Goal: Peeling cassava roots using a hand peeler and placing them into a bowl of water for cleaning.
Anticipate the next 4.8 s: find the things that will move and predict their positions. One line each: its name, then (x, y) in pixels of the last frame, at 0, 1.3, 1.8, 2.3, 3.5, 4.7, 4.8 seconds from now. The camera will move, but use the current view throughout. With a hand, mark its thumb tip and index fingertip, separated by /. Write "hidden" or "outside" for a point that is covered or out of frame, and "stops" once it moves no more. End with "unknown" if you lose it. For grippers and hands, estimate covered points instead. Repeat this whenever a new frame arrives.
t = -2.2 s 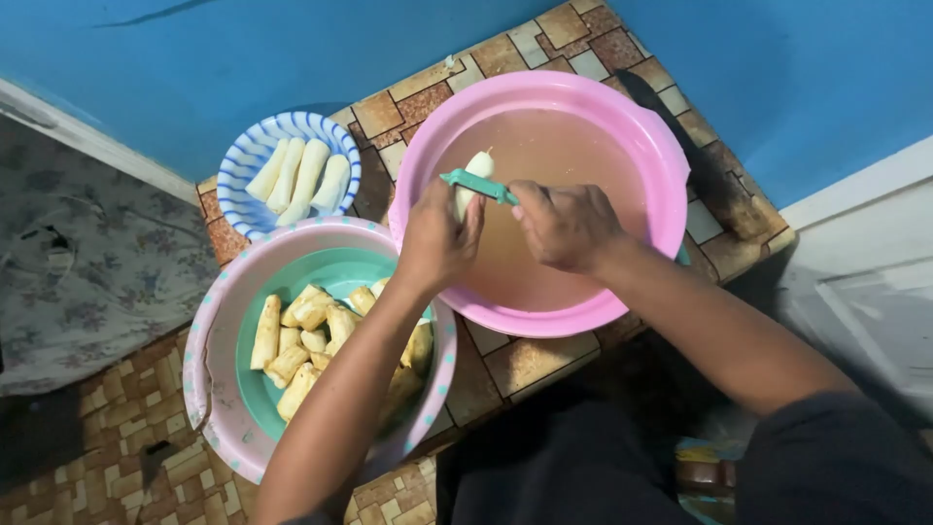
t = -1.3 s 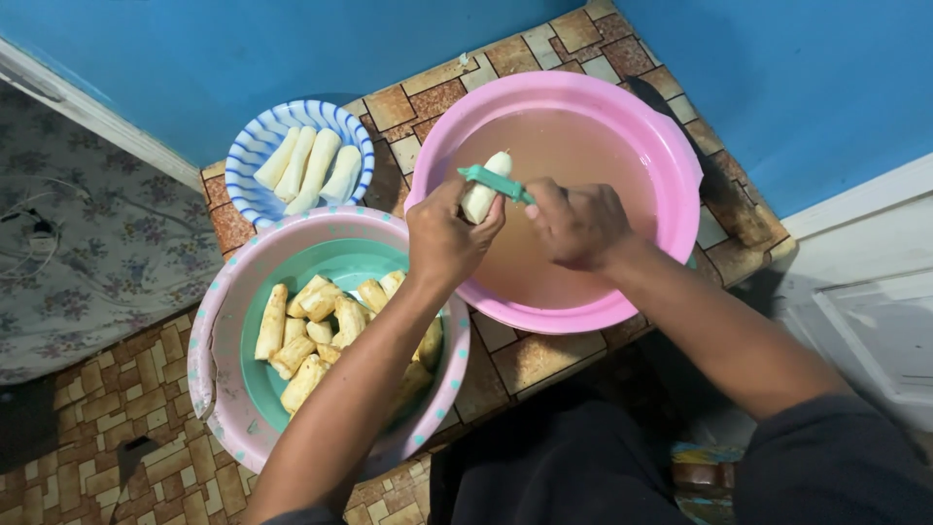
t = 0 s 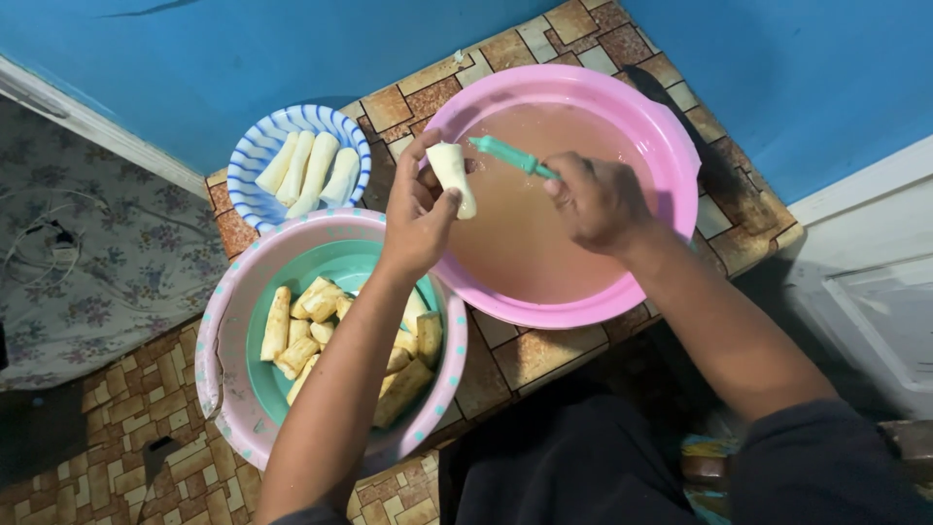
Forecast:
teal hand peeler: (525, 162) (489, 193) (533, 140) (514, 152) (559, 164) (528, 140) (528, 152)
peeled white cassava piece: (453, 179) (471, 197) (470, 198) (474, 199) (470, 191) stops
left hand: (455, 189)/(439, 132) (456, 208)/(465, 149) (459, 208)/(473, 151) (468, 219)/(475, 151) (460, 200)/(474, 153) (469, 219)/(472, 143) (463, 214)/(465, 137)
right hand: (550, 183)/(548, 174) (516, 203)/(534, 204) (549, 162)/(564, 161) (541, 174)/(551, 175) (572, 176)/(583, 163) (554, 168)/(565, 160) (552, 177)/(562, 173)

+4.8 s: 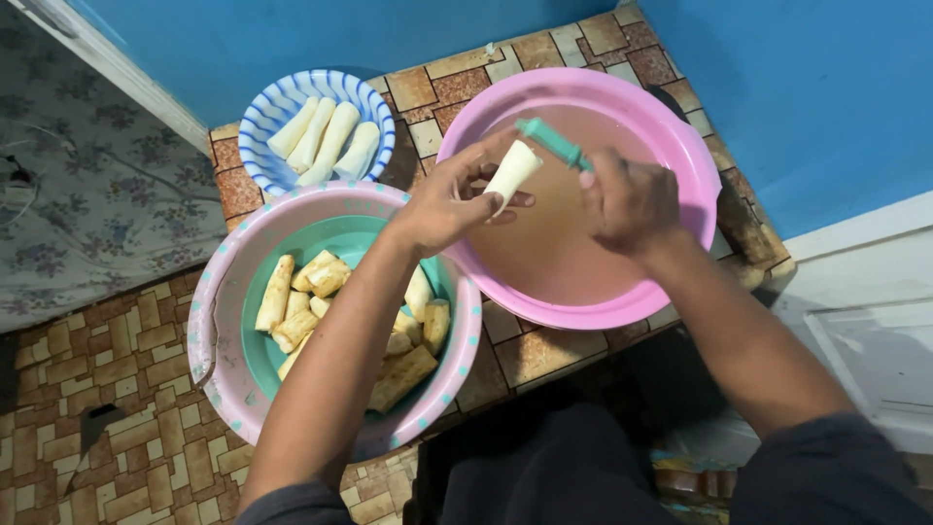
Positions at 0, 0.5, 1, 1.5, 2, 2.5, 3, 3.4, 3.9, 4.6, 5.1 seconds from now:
teal hand peeler: (567, 150) (546, 168) (547, 175) (535, 189) (543, 177) (611, 181) (623, 128) (543, 193) (542, 194) (585, 143) (552, 164)
peeled white cassava piece: (510, 175) (505, 166) (506, 168) (504, 164) (500, 172) (532, 214) (525, 188) (521, 173) stops
left hand: (500, 202)/(514, 126) (503, 188)/(494, 123) (498, 190)/(494, 129) (486, 186)/(487, 130) (481, 187)/(488, 133) (522, 214)/(531, 202) (521, 188)/(502, 147) (522, 193)/(521, 141) (539, 205)/(534, 156) (555, 214)/(538, 158) (548, 208)/(525, 165)
right hand: (589, 179)/(597, 176) (569, 195)/(583, 197) (572, 199)/(581, 195) (562, 208)/(571, 207) (570, 196)/(576, 195) (618, 190)/(631, 184) (644, 154)/(644, 140) (568, 209)/(573, 202) (568, 209)/(580, 207) (600, 174)/(612, 172) (587, 185)/(590, 185)

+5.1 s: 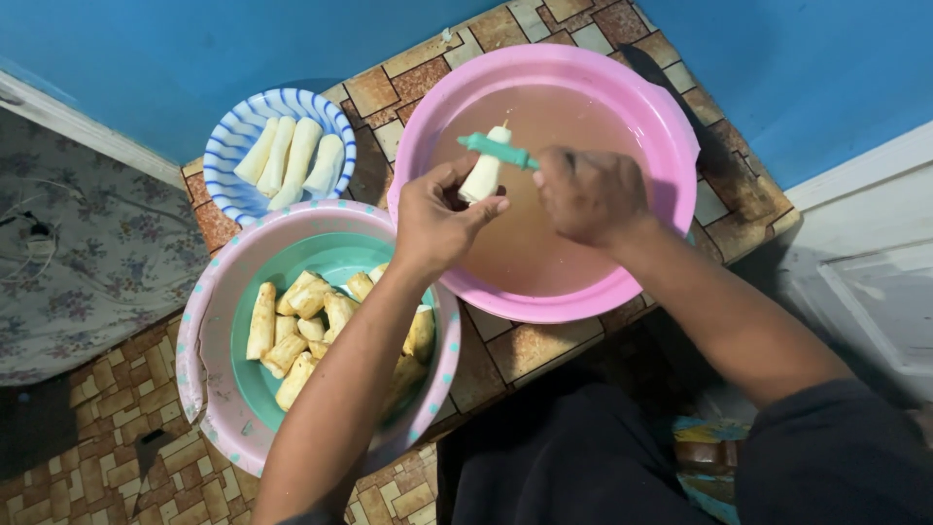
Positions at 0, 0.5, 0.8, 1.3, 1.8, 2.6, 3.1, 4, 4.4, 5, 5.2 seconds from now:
teal hand peeler: (510, 155) (503, 170) (511, 166) (532, 132) (559, 113) (527, 148) (518, 160) (510, 174) (550, 138) (531, 167) (499, 209)
peeled white cassava piece: (485, 165) (487, 161) (483, 160) (487, 161) (480, 159) (481, 166) (482, 167) (481, 165) (473, 175) (460, 177) (473, 185)
left hand: (513, 201)/(485, 159) (501, 190)/(480, 168) (502, 190)/(479, 166) (501, 186)/(479, 155) (491, 186)/(469, 148) (485, 184)/(457, 165) (492, 185)/(460, 175) (489, 186)/(452, 178) (484, 187)/(466, 165) (449, 172)/(441, 139) (453, 163)/(464, 135)
right hand: (549, 172)/(554, 171) (540, 179)/(545, 191) (544, 187)/(549, 183) (560, 156)/(567, 154) (568, 145)/(579, 139) (549, 175)/(556, 158) (545, 183)/(547, 172) (541, 196)/(541, 179) (564, 163)/(580, 153) (557, 188)/(555, 177) (533, 218)/(530, 208)

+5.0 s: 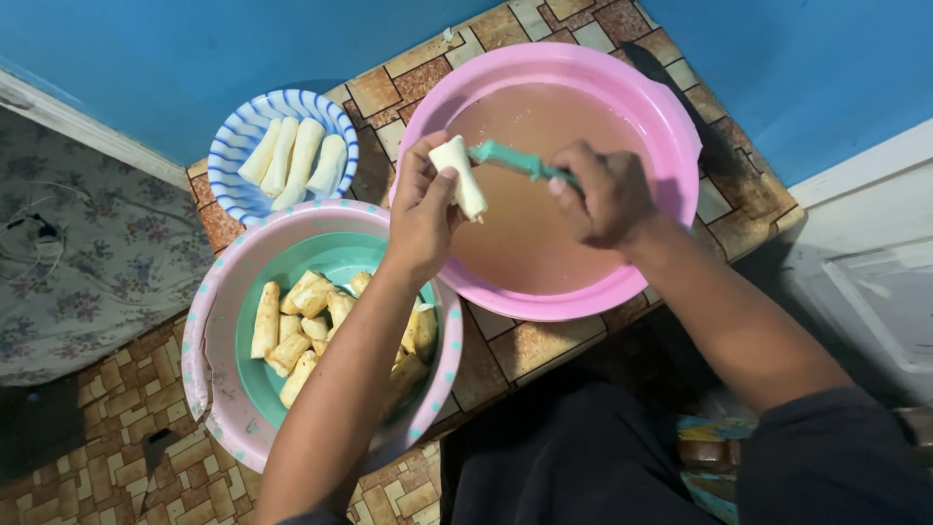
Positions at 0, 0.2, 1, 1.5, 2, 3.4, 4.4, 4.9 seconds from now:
teal hand peeler: (531, 165) (499, 207) (550, 136) (559, 125) (560, 117) (550, 120) (542, 132) (528, 140)
peeled white cassava piece: (459, 176) (472, 184) (486, 176) (501, 175) (476, 157) (479, 169) (478, 163) (480, 172)
left hand: (448, 171)/(440, 138) (452, 162)/(463, 134) (460, 160)/(456, 153) (488, 166)/(472, 175) (437, 157)/(469, 148) (432, 154)/(480, 174) (472, 169)/(475, 142) (496, 187)/(492, 170)
right hand: (556, 186)/(554, 175) (532, 216)/(530, 206) (570, 162)/(571, 155) (572, 152)/(573, 140) (576, 147)/(579, 136) (555, 162)/(560, 148) (557, 155)/(565, 150) (562, 153)/(565, 157)

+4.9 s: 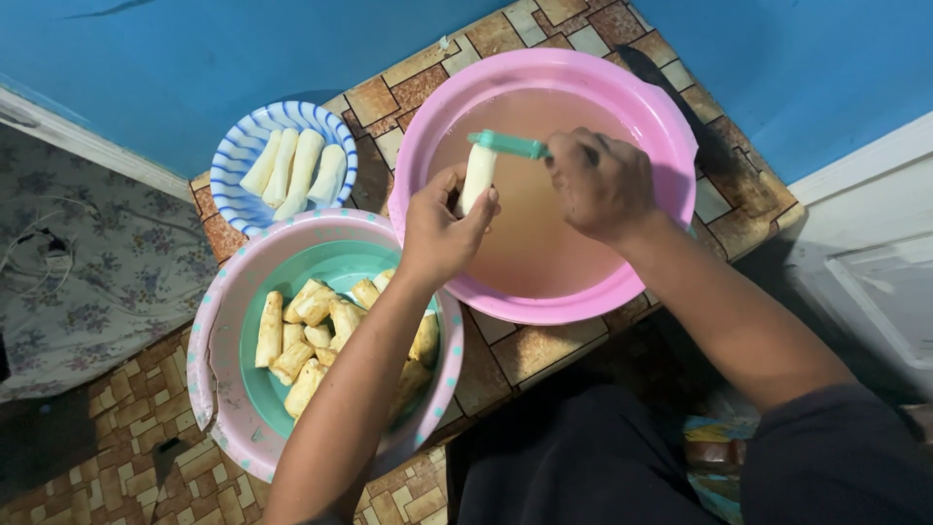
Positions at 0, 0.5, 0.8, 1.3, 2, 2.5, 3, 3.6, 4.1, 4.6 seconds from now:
teal hand peeler: (523, 147) (511, 172) (551, 117) (566, 139) (539, 128) (524, 148) (509, 176) (514, 161) (521, 157) (548, 122)
peeled white cassava piece: (477, 179) (481, 184) (481, 186) (497, 206) (484, 182) (482, 178) (480, 179) (481, 181) stops
left hand: (493, 194)/(488, 177) (498, 197)/(482, 183) (498, 202)/(482, 174) (501, 231)/(484, 209) (492, 208)/(489, 185) (491, 204)/(486, 182) (489, 198)/(485, 192) (486, 204)/(485, 181) (491, 207)/(484, 185) (494, 208)/(485, 185)
right hand: (557, 160)/(560, 163) (540, 180)/(553, 182) (570, 147)/(580, 133) (585, 162)/(596, 143) (563, 162)/(560, 142) (554, 175)/(553, 161) (541, 192)/(545, 181) (542, 185)/(553, 182) (550, 181)/(548, 166) (559, 156)/(571, 139)

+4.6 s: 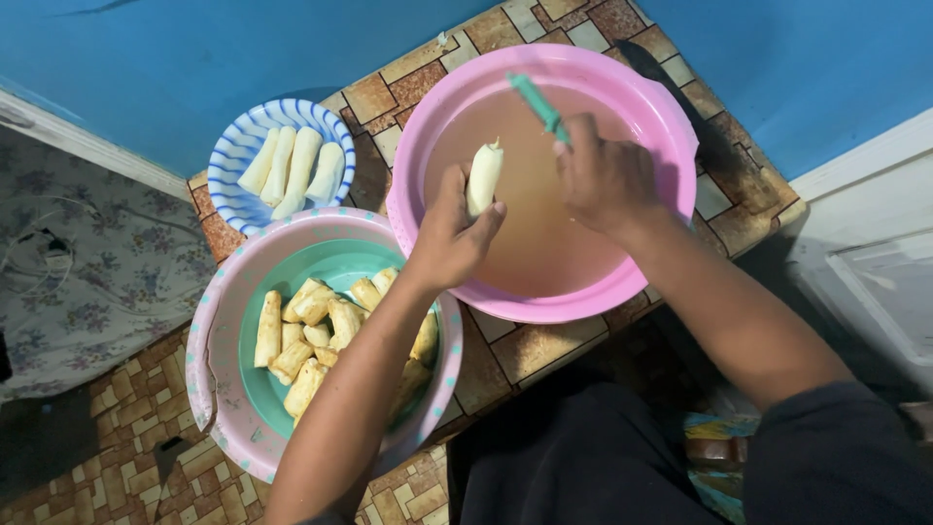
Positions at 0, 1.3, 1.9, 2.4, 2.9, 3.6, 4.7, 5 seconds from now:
teal hand peeler: (547, 117) (507, 180) (513, 176) (526, 166) (524, 169) (502, 208) (557, 116) (585, 106)
peeled white cassava piece: (483, 181) (478, 187) (487, 203) (491, 206) (487, 206) (484, 200) (503, 189) (508, 186)
left hand: (493, 204)/(483, 181) (498, 226)/(482, 140) (505, 252)/(495, 155) (517, 264)/(493, 155) (519, 262)/(488, 155) (525, 250)/(486, 145) (502, 217)/(518, 196) (522, 155)/(527, 158)
right hand: (558, 151)/(570, 134) (534, 191)/(543, 188) (542, 189)/(556, 187) (555, 184)/(555, 174) (553, 187)/(557, 186) (531, 213)/(544, 210) (574, 141)/(590, 143) (599, 135)/(601, 127)

